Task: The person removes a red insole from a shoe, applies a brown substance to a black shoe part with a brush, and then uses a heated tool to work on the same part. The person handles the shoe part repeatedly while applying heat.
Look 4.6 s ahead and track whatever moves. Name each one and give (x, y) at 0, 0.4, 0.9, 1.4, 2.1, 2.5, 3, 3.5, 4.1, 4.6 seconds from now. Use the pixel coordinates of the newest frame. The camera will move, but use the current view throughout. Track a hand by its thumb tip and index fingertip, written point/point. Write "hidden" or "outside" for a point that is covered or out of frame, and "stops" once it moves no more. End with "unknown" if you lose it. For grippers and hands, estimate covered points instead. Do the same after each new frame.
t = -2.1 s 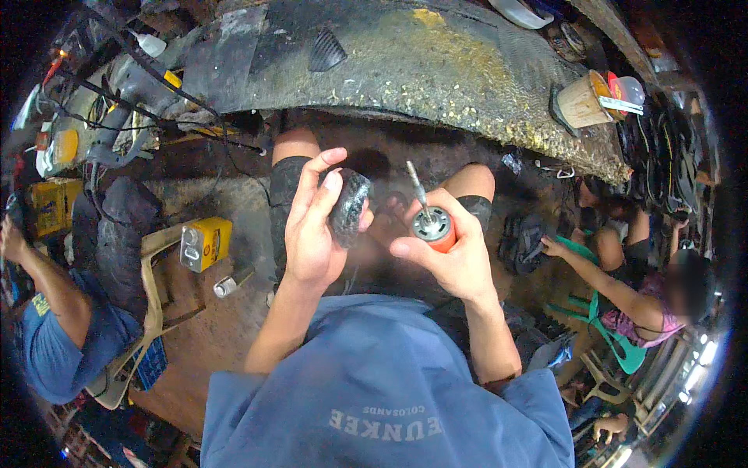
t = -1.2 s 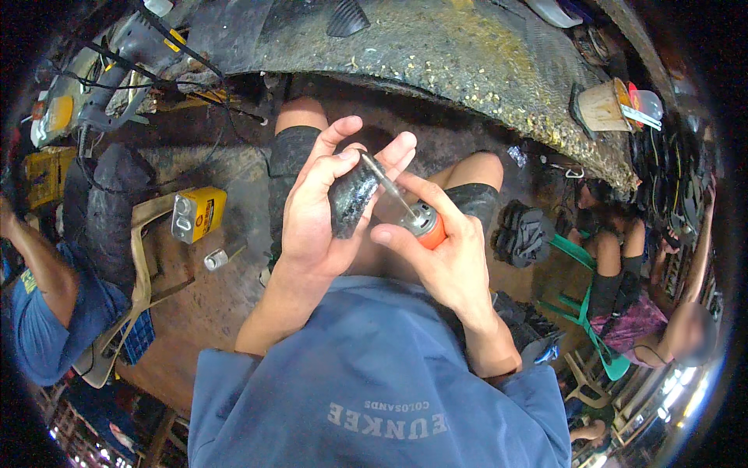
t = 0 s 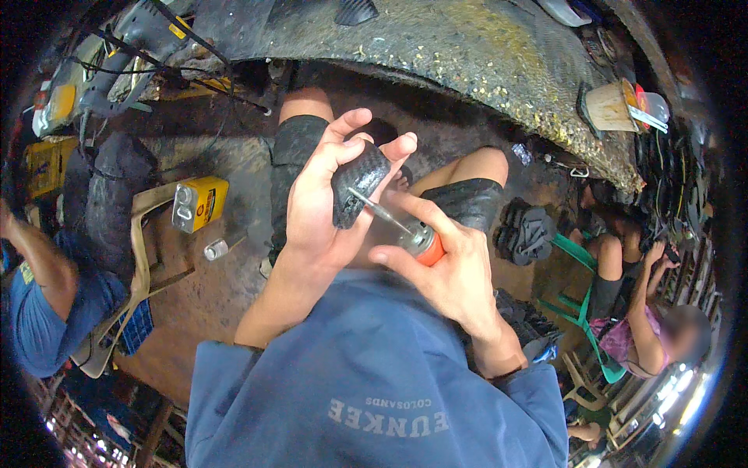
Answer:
orange-handled soldering iron: (416, 238) (412, 245) (413, 243) (419, 242) (415, 246) (416, 252) (417, 244) (413, 253) (413, 253) (434, 230)
left hand: (349, 144)/(362, 115) (350, 144)/(365, 114) (350, 142)/(365, 115) (352, 139)/(369, 117) (348, 138)/(365, 114) (339, 134)/(357, 115) stops
right hand: (372, 258)/(396, 198) (368, 267)/(390, 206) (369, 266)/(392, 206) (377, 262)/(399, 204) (374, 269)/(393, 208) (377, 271)/(392, 212) (376, 265)/(393, 206) (373, 275)/(389, 214) (375, 275)/(392, 214) (395, 249)/(415, 202)

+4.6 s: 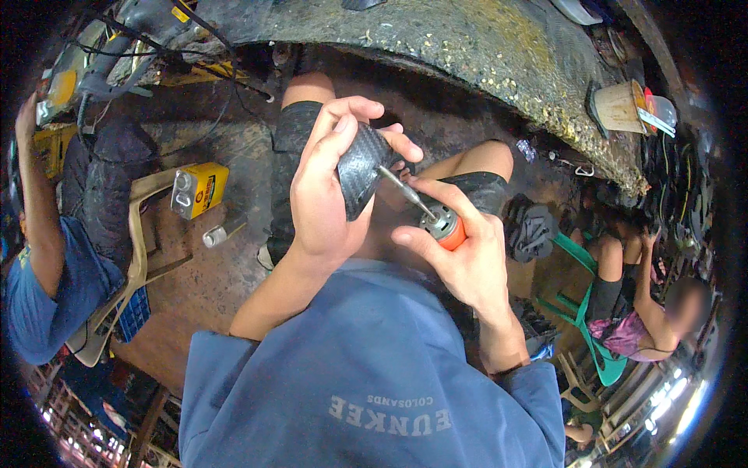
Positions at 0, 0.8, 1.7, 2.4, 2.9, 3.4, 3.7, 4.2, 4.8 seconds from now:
black curved shoe part: (363, 167) (365, 174) (366, 181) (377, 122) (386, 133) (392, 136) stops
orange-handled soldering iron: (437, 221) (426, 234) (449, 219) (467, 213) (443, 207) (441, 201) (440, 207) (433, 214) (435, 217)
left hand: (339, 116)/(372, 109) (348, 123)/(381, 114) (348, 122)/(374, 108) (362, 140)/(358, 125) (375, 158)/(384, 126) (385, 170)/(398, 138) stops
right hand: (396, 239)/(419, 192) (385, 253)/(406, 199) (404, 238)/(426, 189) (423, 222)/(443, 172) (404, 216)/(427, 156) (404, 212)/(426, 158) (400, 213)/(425, 158) (392, 226)/(421, 162) (393, 229)/(419, 162)

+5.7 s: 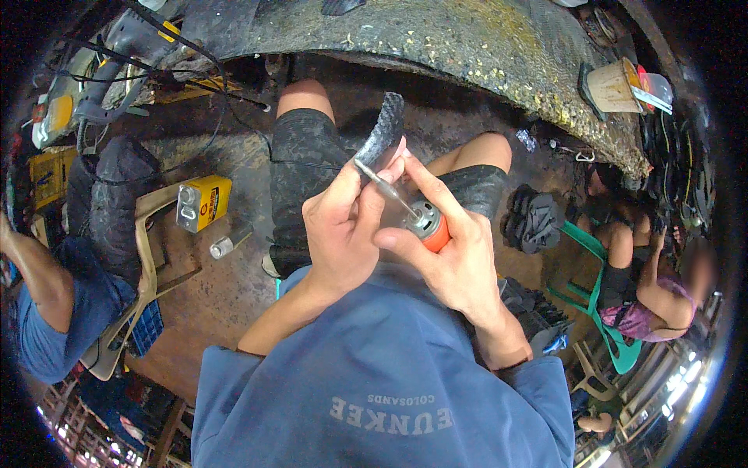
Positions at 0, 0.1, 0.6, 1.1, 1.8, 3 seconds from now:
orange-handled soldering iron: (422, 220) (424, 222) (433, 218) (425, 224) (433, 208) (438, 206)
left hand: (377, 174)/(389, 140) (376, 173)/(388, 140) (377, 176)/(386, 144) (372, 175)/(389, 156) (361, 172)/(376, 135) (365, 176)/(378, 146)
right hand: (382, 243)/(408, 165) (384, 246)/(407, 167) (395, 237)/(403, 172) (385, 247)/(402, 166) (393, 222)/(408, 154) (399, 217)/(416, 158)

